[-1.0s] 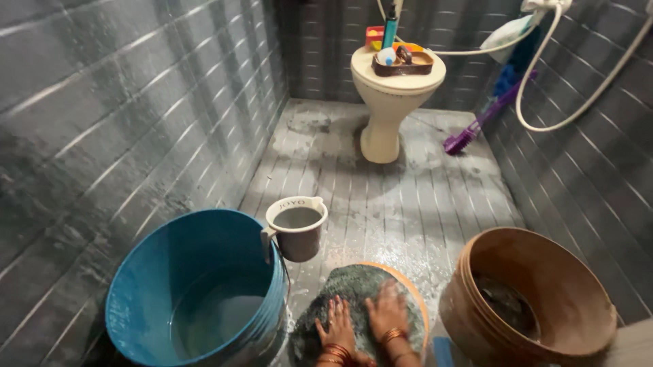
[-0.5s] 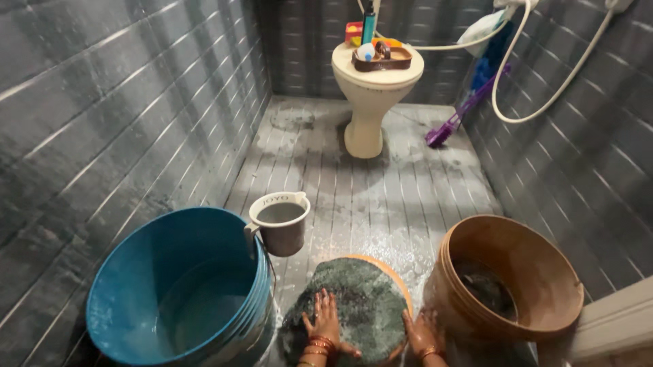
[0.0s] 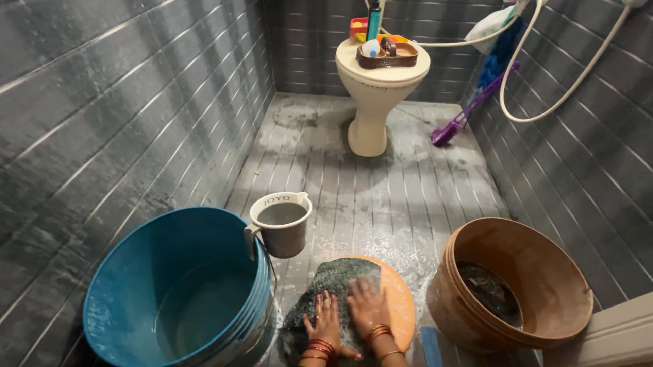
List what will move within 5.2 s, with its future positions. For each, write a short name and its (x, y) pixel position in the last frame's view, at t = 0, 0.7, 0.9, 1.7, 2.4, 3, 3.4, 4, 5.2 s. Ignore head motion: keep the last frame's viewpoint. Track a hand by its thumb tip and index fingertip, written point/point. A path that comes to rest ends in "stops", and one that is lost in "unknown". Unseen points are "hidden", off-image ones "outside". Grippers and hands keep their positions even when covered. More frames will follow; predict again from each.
grey-green knitted cloth: (335, 304) (334, 303) (338, 302) (333, 303) (330, 301) (320, 305) (319, 302) (312, 308) (293, 304)
left hand: (357, 351)/(332, 289) (361, 359)/(331, 292) (361, 360)/(331, 292) (361, 360)/(329, 292) (360, 358)/(330, 292) (345, 332)/(329, 292) (338, 337)/(336, 292) (352, 356)/(332, 296) (330, 286)/(310, 285)
right hand: (350, 298)/(354, 278) (361, 291)/(367, 269) (365, 279)/(387, 261) (360, 294)/(369, 271) (361, 288)/(382, 271) (339, 309)/(337, 279) (337, 302)/(337, 280) (325, 280)/(326, 260) (330, 303)/(316, 294)

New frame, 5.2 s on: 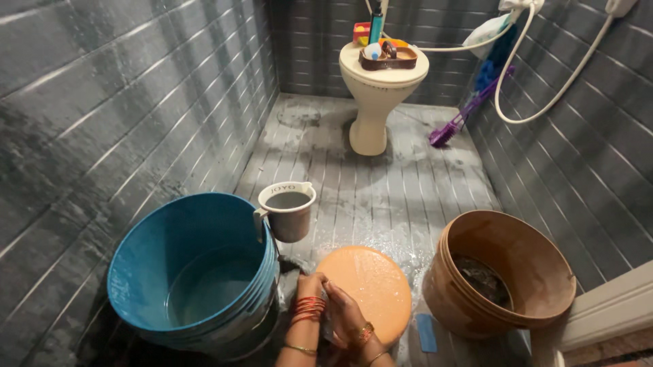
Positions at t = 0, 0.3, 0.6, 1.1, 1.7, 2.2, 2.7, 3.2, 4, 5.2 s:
grey-green knitted cloth: (294, 287) (323, 281) (349, 274) (353, 265) (357, 293) (362, 284) (359, 284) (352, 285) (358, 283) (354, 288)
left hand: (330, 271)/(311, 271) (336, 270)/(331, 261) (339, 265)/(340, 245) (337, 259)/(343, 241) (300, 301)/(279, 290) (338, 317)/(312, 278) (349, 326)/(311, 282) (347, 329)/(309, 284) stops
right hand: (330, 283)/(317, 275) (361, 274)/(345, 277) (388, 274)/(364, 276) (387, 277)/(376, 267) (409, 289)/(410, 278) (327, 301)/(323, 286) (330, 283)/(344, 265) (360, 264)/(378, 255) (333, 262)/(345, 249) (366, 285)/(376, 267)

